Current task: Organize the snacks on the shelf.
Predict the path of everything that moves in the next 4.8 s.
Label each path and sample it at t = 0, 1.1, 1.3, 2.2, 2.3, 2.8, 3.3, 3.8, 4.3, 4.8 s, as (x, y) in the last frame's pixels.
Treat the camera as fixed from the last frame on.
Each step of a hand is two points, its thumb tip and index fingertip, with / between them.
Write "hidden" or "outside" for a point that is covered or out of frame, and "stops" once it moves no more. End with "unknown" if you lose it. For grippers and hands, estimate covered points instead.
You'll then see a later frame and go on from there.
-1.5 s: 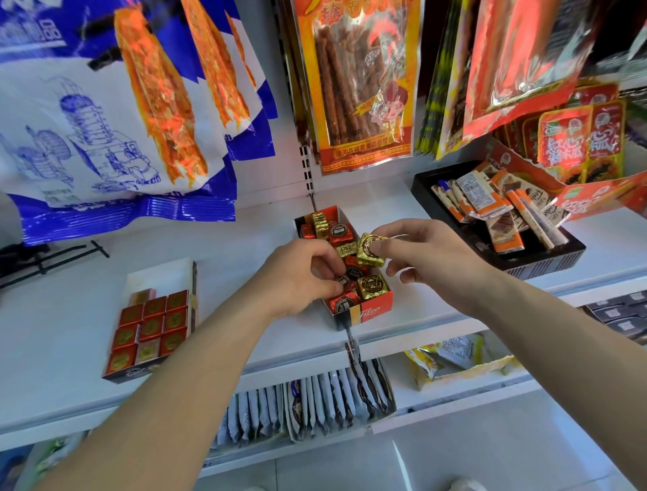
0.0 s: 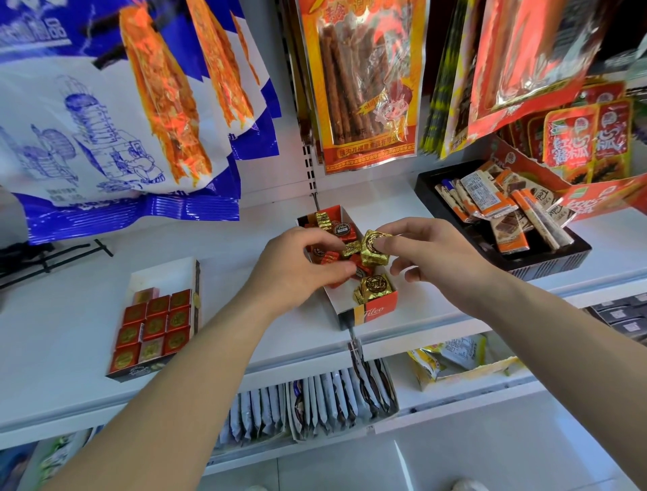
gold-wrapped square chocolate: (375, 247) (347, 291) (345, 297) stops
gold-wrapped square chocolate: (351, 248) (351, 248) (351, 248) (352, 252) (353, 257) (355, 263) (357, 241) (347, 246) (352, 253) (376, 243)
gold-wrapped square chocolate: (323, 220) (323, 220) (323, 220) (323, 220) (323, 220) (320, 224) (312, 228) (315, 249) (340, 245) (366, 234)
red-wrapped square chocolate: (329, 259) (332, 270) (333, 271) (335, 280) stops
left hand: (351, 259)/(346, 243) (316, 267)/(329, 265) (319, 268)/(339, 265) (335, 253)/(323, 226) (339, 249)/(324, 227) (336, 228)/(331, 207) (304, 223)/(307, 206) (308, 247)/(323, 230) (342, 246)/(347, 222) (365, 237)/(368, 215)
right hand: (373, 242)/(374, 242) (346, 283)/(337, 288) (343, 282)/(329, 285) (346, 258)/(347, 248) (347, 262)/(348, 250) (351, 269)/(349, 254) (362, 229)/(354, 220) (356, 249)/(350, 235) (344, 226)/(358, 232) (369, 215)/(367, 215)

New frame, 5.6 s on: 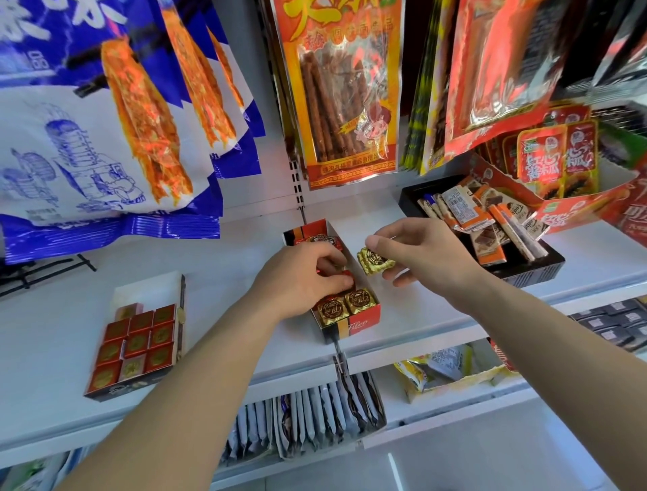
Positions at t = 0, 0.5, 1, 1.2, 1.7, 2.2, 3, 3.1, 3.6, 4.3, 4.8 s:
gold-wrapped square chocolate: (378, 266) (337, 268) hidden hidden hidden hidden hidden hidden hidden hidden hidden
gold-wrapped square chocolate: (373, 258) (336, 260) (335, 284) (342, 281) (345, 284) stops
red-wrapped square chocolate: (320, 293) (320, 293) (320, 293) (320, 293) (320, 293) (320, 293) (320, 293) (320, 293) (320, 293) (321, 294) (307, 256)
red-wrapped square chocolate: (325, 244) (325, 244) (325, 244) (325, 244) (325, 244) (325, 244) (327, 244) (328, 237) (349, 244) (350, 256) (342, 243)
left hand: (352, 275)/(350, 261) (291, 243)/(294, 229) (313, 265)/(329, 250) (312, 267)/(326, 253) (303, 265)/(314, 250) (322, 273)/(317, 260) (314, 257)/(317, 232) (319, 255)/(322, 228) (321, 271)/(327, 269) (325, 293)/(334, 282) (302, 244)/(307, 232)
right hand: (366, 236)/(372, 242) (326, 242)/(334, 248) (320, 270)/(328, 270) (328, 267)/(336, 277) (335, 271)/(330, 276) (354, 241)/(343, 249) (335, 230)/(332, 250) (329, 226)/(327, 253) (355, 241)/(349, 234) (358, 253)/(352, 246) (350, 240)/(341, 231)

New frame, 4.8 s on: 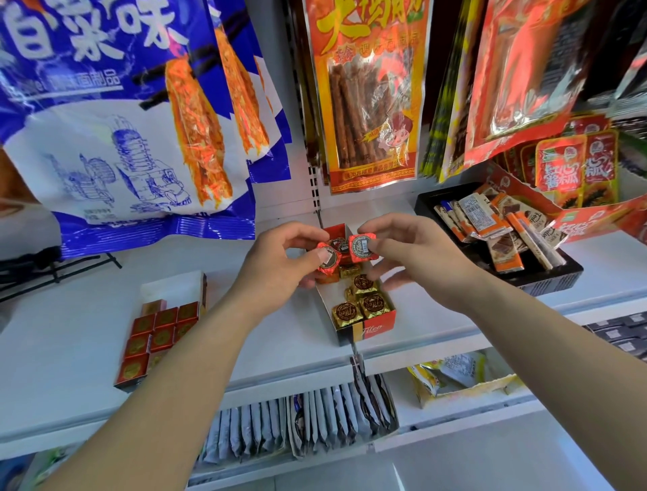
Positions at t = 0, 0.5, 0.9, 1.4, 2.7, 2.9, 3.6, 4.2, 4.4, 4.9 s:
red-wrapped square chocolate: (362, 247) (352, 248) (347, 250) (343, 238) (324, 280) (326, 287) (336, 295) stops
red-wrapped square chocolate: hidden hidden hidden hidden (317, 258) (317, 258) (320, 254) (320, 248) (319, 253) (334, 266)
red-wrapped square chocolate: hidden hidden hidden hidden hidden (340, 248) (343, 248) (353, 234) (362, 245) (337, 250)
left hand: (323, 247)/(328, 235) (322, 255)/(324, 234) (323, 253)/(317, 241) (330, 273)/(327, 235) (311, 289)/(309, 269) (309, 290)/(311, 272) (314, 252)/(313, 238) (327, 261)/(323, 229) (329, 269)/(325, 236) (335, 264)/(333, 231)
right hand: (370, 245)/(360, 236) (364, 250)/(355, 231) (358, 253)/(354, 238) (355, 247)/(350, 228) (319, 277)/(326, 267) (320, 283)/(322, 274) (349, 234)/(340, 234) (347, 242)/(348, 221) (354, 254)/(355, 235) (349, 248)/(340, 237)

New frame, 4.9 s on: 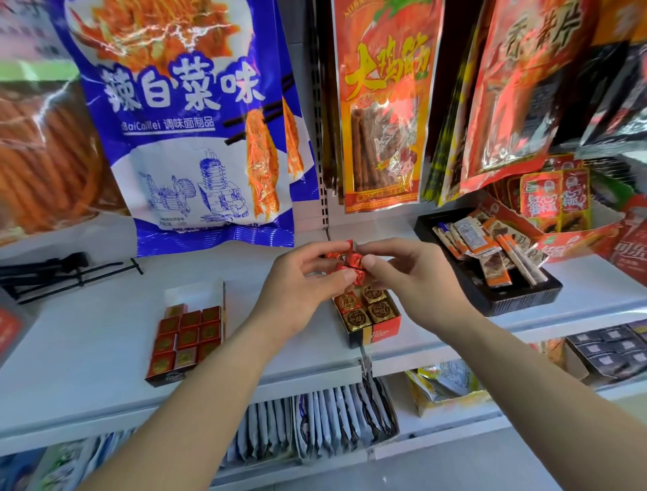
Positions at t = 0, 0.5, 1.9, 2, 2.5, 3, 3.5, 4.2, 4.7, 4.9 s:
red-wrapped square chocolate: (351, 274) (339, 272) (326, 256) (335, 253) (360, 276) (361, 280) stops
left hand: (352, 273)/(350, 245) (335, 241)/(348, 252) (320, 251)/(319, 240) (330, 248)/(328, 234) (361, 269)/(364, 257) (354, 265)/(357, 262) (348, 253)/(344, 253) (345, 253)/(355, 246) (346, 268)/(347, 258) (338, 266)/(342, 251)
right hand: (364, 259)/(357, 249) (356, 273)/(352, 255) (347, 270)/(366, 256) (351, 252)/(370, 256) (386, 264)/(382, 267) (363, 264)/(356, 271) (359, 274)/(363, 281) (366, 271)/(370, 274) stops

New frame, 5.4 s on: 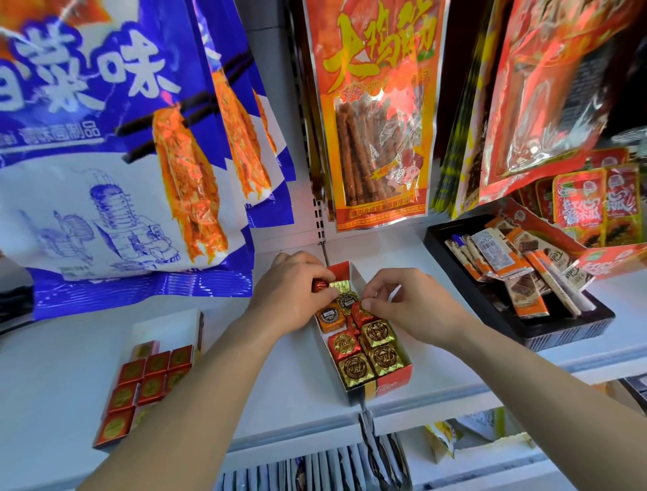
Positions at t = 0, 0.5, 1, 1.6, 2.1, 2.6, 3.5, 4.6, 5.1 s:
gold-wrapped square chocolate: (340, 286) (356, 274) (371, 275) (371, 279) (389, 318) (372, 316) (409, 295) (330, 317) (330, 320)
gold-wrapped square chocolate: (348, 301) (348, 301) (349, 299) (349, 295) (337, 321) (342, 319) (400, 300) hidden hidden
orange-wrapped square chocolate: (330, 318) (330, 318) (330, 318) (330, 318) hidden hidden hidden (295, 313) (289, 310)
left hand: (339, 286)/(335, 272) (350, 280)/(350, 264) (347, 286)/(355, 285) (345, 298)/(352, 278) (338, 335)/(341, 319) (356, 343)/(339, 300) (343, 309)/(352, 292) (300, 304)/(300, 294) (295, 299)/(294, 288)
right hand: (363, 299)/(366, 302) (371, 263)/(364, 275) (374, 278)/(368, 260) (373, 284)/(367, 266) (395, 324)/(386, 297) (381, 322)/(367, 306) (409, 295)/(399, 287) (324, 310)/(320, 302) (326, 278)/(317, 285)

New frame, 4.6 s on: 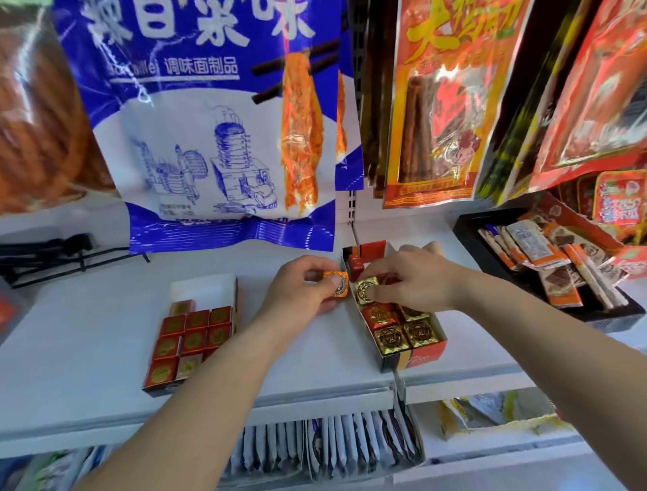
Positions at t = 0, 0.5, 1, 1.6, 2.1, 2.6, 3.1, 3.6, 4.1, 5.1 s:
orange-wrapped square chocolate: (336, 283) (331, 280) (326, 276) (355, 269) (387, 256) (379, 247) (376, 258) (376, 269) hidden hidden
red-wrapped square chocolate: (356, 264) (354, 264) (358, 259) (407, 271) (414, 253) (418, 246) (393, 254) (372, 254) (356, 268) (353, 275)
left hand: (337, 277)/(339, 267) (333, 271)/(334, 260) (329, 271)/(331, 257) (352, 268)/(351, 250) (384, 251)/(387, 233) (375, 253)/(379, 231) (382, 277)/(375, 237) (338, 253)/(334, 235) (343, 279)/(347, 262) (339, 271)/(353, 264)
right hand: (362, 283)/(355, 277) (364, 254)/(355, 259) (365, 255)/(364, 246) (421, 272)/(410, 258) (416, 264)/(421, 236) (422, 251)/(421, 232) (404, 253)/(400, 234) (375, 246)/(378, 246) (356, 259)/(362, 270) (369, 264)/(368, 257)

